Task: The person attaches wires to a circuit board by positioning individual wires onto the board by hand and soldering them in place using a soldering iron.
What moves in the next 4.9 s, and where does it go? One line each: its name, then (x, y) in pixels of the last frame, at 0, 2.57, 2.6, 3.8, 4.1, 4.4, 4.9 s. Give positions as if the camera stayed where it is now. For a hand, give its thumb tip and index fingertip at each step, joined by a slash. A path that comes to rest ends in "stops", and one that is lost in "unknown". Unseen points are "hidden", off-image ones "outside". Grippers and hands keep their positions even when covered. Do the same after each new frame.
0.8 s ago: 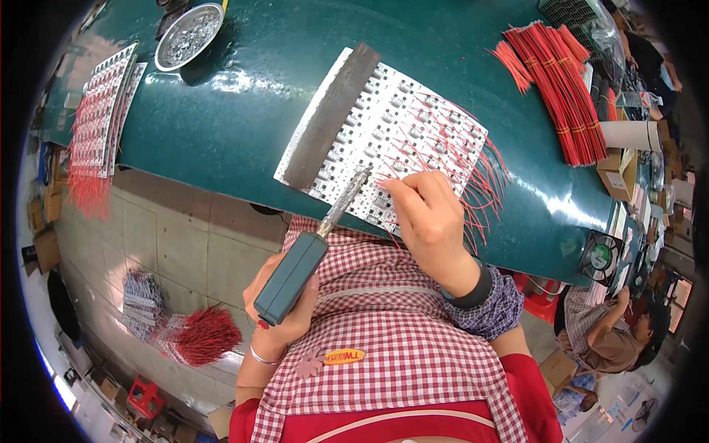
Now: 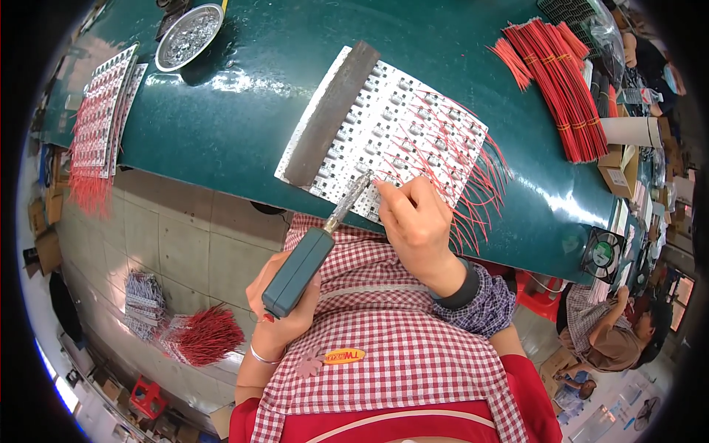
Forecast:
soldering iron with teal handle: (314, 248) (306, 257) (305, 257) (312, 258) (312, 258) (305, 264) (306, 262)
thin red wire: hidden (400, 203) (405, 206) (380, 184) (380, 185) (380, 185) hidden
left hand: (312, 278)/(306, 262) (310, 284)/(302, 267) (309, 284)/(300, 267) (309, 286)/(304, 274) (308, 285)/(305, 276) (307, 292)/(302, 282) (307, 290)/(301, 276)
right hand: (385, 196)/(383, 185) (411, 214)/(408, 203) (417, 220)/(414, 210) (391, 198)/(383, 190) (390, 197)/(382, 190) (388, 198)/(384, 192) (381, 210)/(380, 205)

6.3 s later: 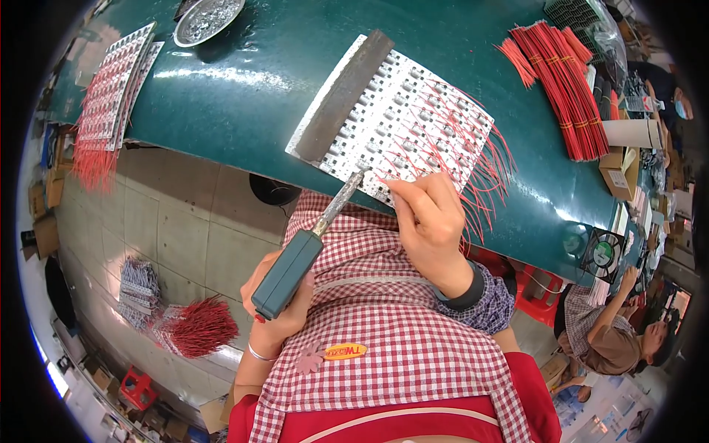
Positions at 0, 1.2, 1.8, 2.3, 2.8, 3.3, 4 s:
right hand: (395, 193)/(393, 187) (388, 197)/(385, 191) (388, 195)/(387, 190) (388, 195)/(386, 190) (381, 204)/(381, 197) (380, 204)/(378, 198) (383, 209)/(385, 205)

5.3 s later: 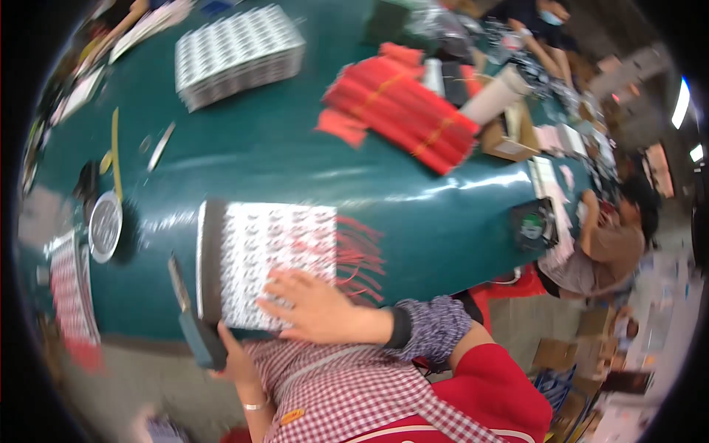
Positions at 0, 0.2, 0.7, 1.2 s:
soldering iron with teal handle: (193, 327) (192, 326) (179, 332) (172, 353)
left hand: (220, 323)/(206, 323) (217, 323)/(201, 326) (204, 329)/(191, 325) (190, 348)/(181, 346)
right hand: (286, 337)/(260, 300) (283, 340)/(257, 301) (224, 260)/(206, 248) (233, 240)/(217, 233)

